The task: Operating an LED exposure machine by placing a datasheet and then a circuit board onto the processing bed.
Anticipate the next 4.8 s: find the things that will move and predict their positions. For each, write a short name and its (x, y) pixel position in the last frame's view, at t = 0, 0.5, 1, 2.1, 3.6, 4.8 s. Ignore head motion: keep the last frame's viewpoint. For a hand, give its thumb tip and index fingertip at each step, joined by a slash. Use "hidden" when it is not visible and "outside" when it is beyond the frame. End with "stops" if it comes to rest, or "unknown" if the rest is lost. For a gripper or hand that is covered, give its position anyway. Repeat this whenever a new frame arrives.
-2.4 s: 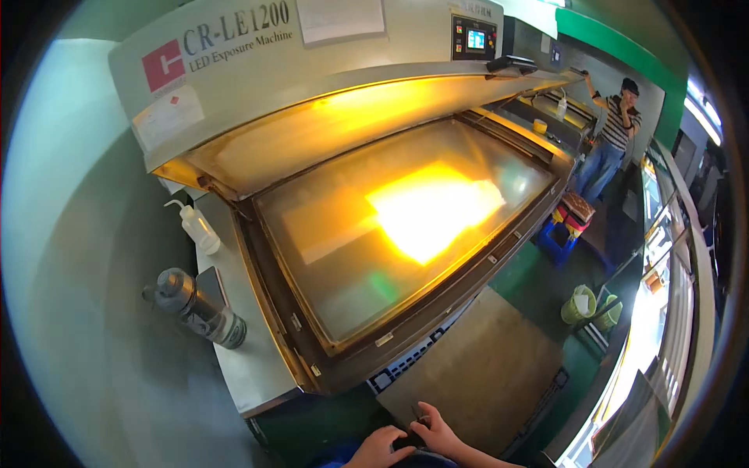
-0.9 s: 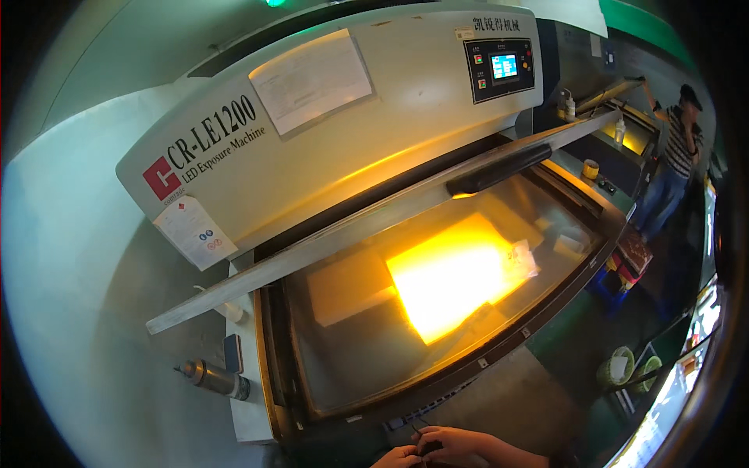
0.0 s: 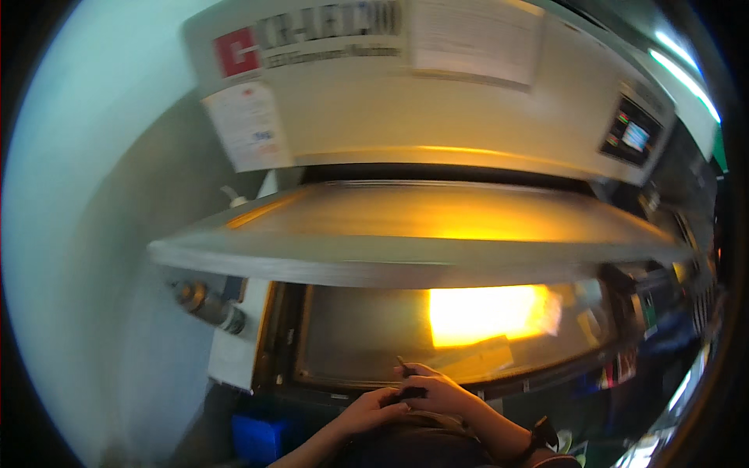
small black device with strap and cable: (410, 392) (470, 341) (429, 355) (431, 358) (428, 362) (421, 373)
left hand: (400, 407)/(404, 399) outside/(355, 462) outside/(365, 441) outside/(350, 458) (338, 445)/(340, 426) outside
right hand: (405, 404)/(400, 390) (472, 335)/(471, 329) (431, 346)/(429, 341) (435, 350)/(433, 345) (431, 355)/(429, 349) (423, 367)/(418, 359)

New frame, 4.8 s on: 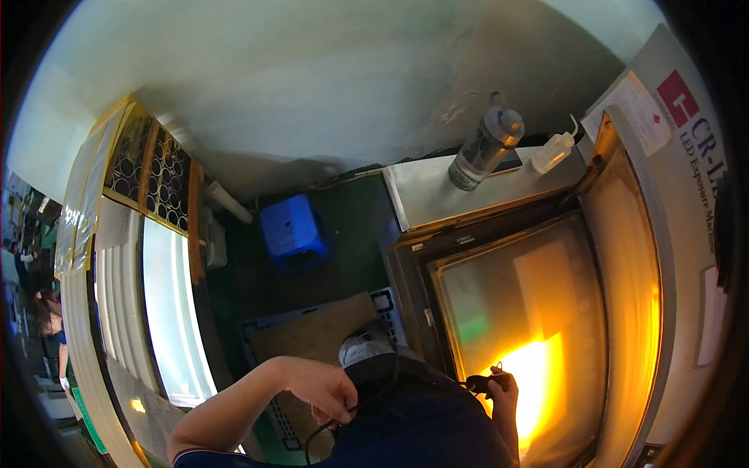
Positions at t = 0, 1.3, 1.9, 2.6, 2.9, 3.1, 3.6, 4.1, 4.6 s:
small black device with strap and cable: (481, 384) (479, 376) (518, 367) (482, 368) (440, 413) (412, 465) hidden hidden hidden
left hand: (356, 410)/(348, 411) (393, 398)/(372, 404) (370, 321)/(337, 326) (464, 388)/(475, 363) (423, 423)/(436, 397) (342, 366)/(345, 349) (269, 326)/(260, 328) (298, 276)/(293, 273) (237, 279)/(234, 272)
right hand: (489, 383)/(493, 375) (486, 377)/(490, 365) (524, 367)/(527, 359) (481, 372)/(494, 357) (433, 418)/(448, 405) (408, 466)/(419, 460) outside/(315, 466) (351, 451)/(353, 448) outside

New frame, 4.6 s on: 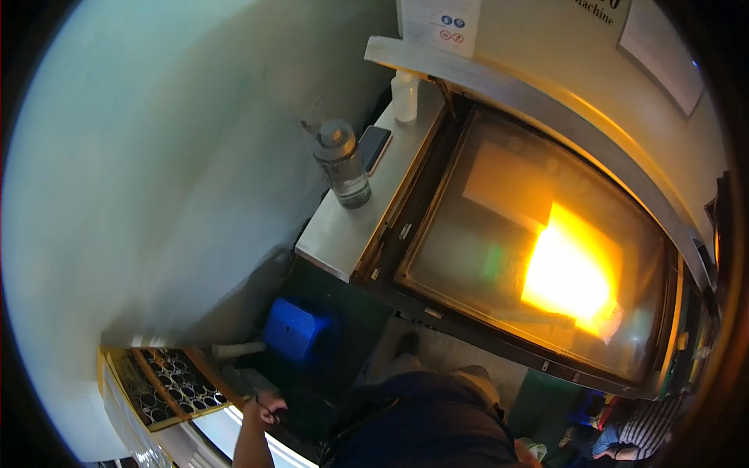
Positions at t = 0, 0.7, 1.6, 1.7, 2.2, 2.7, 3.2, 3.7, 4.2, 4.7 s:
small black device with strap and cable: hidden hidden hidden hidden (518, 409) (625, 294) (704, 321) hidden (660, 375) (565, 404)
left hand: (287, 404)/(282, 400) (274, 442)/(261, 430) unknown
right hand: (507, 446)/(505, 442) (530, 416)/(527, 411) (504, 372)/(497, 354) (498, 405)/(492, 355) (534, 443)/(508, 366) (613, 316)/(617, 295) (706, 328)/(705, 319) unknown

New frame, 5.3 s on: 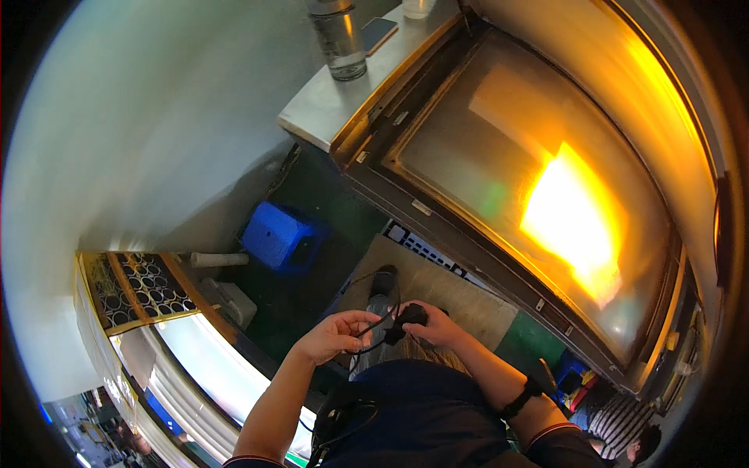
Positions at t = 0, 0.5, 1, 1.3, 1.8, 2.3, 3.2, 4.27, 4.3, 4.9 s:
small black device with strap and cable: (406, 321) (427, 326) (459, 301) (448, 300) (413, 313) (380, 289) (415, 273) (360, 276) (354, 281) (382, 313)
left hand: (363, 344)/(378, 319) (331, 306)/(337, 282) (396, 300)/(395, 289) (411, 309)/(407, 303) (423, 331)/(416, 297) (375, 300)/(364, 277) (415, 279)/(412, 263) (357, 376)/(354, 373) (357, 378)/(356, 374) (343, 346)/(349, 303)
right hand: (404, 328)/(400, 313) (429, 328)/(417, 318) (472, 305)/(449, 286) (451, 294)/(431, 291) (435, 278)/(413, 282) (456, 270)/(448, 276) (452, 276)/(456, 198) (352, 252)/(353, 254) (345, 262)/(346, 264) (351, 347)/(358, 352)

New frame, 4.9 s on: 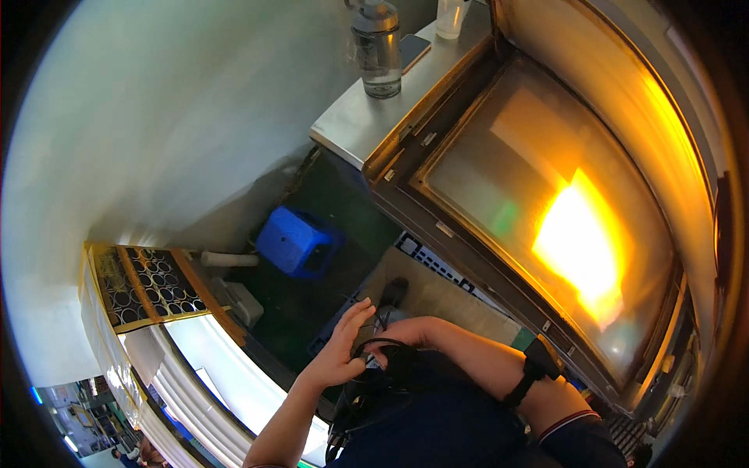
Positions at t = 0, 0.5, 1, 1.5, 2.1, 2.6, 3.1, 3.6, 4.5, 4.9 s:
small black device with strap and cable: (405, 328) (423, 351) (432, 355) (444, 361) (504, 363) hidden hidden hidden (585, 347) (573, 317)
left hand: (367, 359)/(376, 318) (402, 375)/(407, 364) (408, 372)/(411, 368) (394, 370)/(403, 362) (380, 339)/(379, 329) (347, 342)/(344, 335) (339, 356)/(330, 348) (314, 347)/(315, 340) (383, 414)/(381, 403) (378, 395)/(377, 379)
right hand: (372, 359)/(378, 364) (432, 352)/(427, 321) (436, 379)/(441, 331) (462, 358)/(448, 360) (522, 344)/(511, 350) unknown

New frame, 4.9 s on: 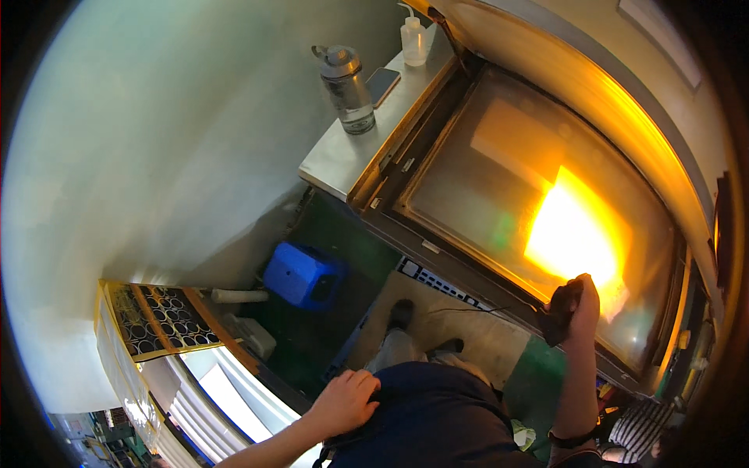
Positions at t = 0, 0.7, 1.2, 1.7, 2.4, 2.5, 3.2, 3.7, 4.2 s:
small black device with strap and cable: (561, 311) (513, 292) (495, 267) hidden hidden hidden (502, 300) (479, 280) (487, 314)
left hand: (379, 405)/(378, 390) (382, 400)/(383, 388) (363, 403)/(361, 397) (377, 396)/(373, 387) (366, 396)/(363, 397) (359, 398)/(358, 401) (416, 342)/(418, 336) (465, 310)/(466, 267) (471, 319)/(480, 287)
right hand: (586, 275)/(572, 283) (531, 247)/(518, 262) (502, 221)/(496, 240) (518, 425)/(515, 419) (504, 414)/(505, 405) (503, 411)/(505, 401) (507, 257)/(503, 266) (512, 272)/(511, 267) (489, 356)/(504, 335)

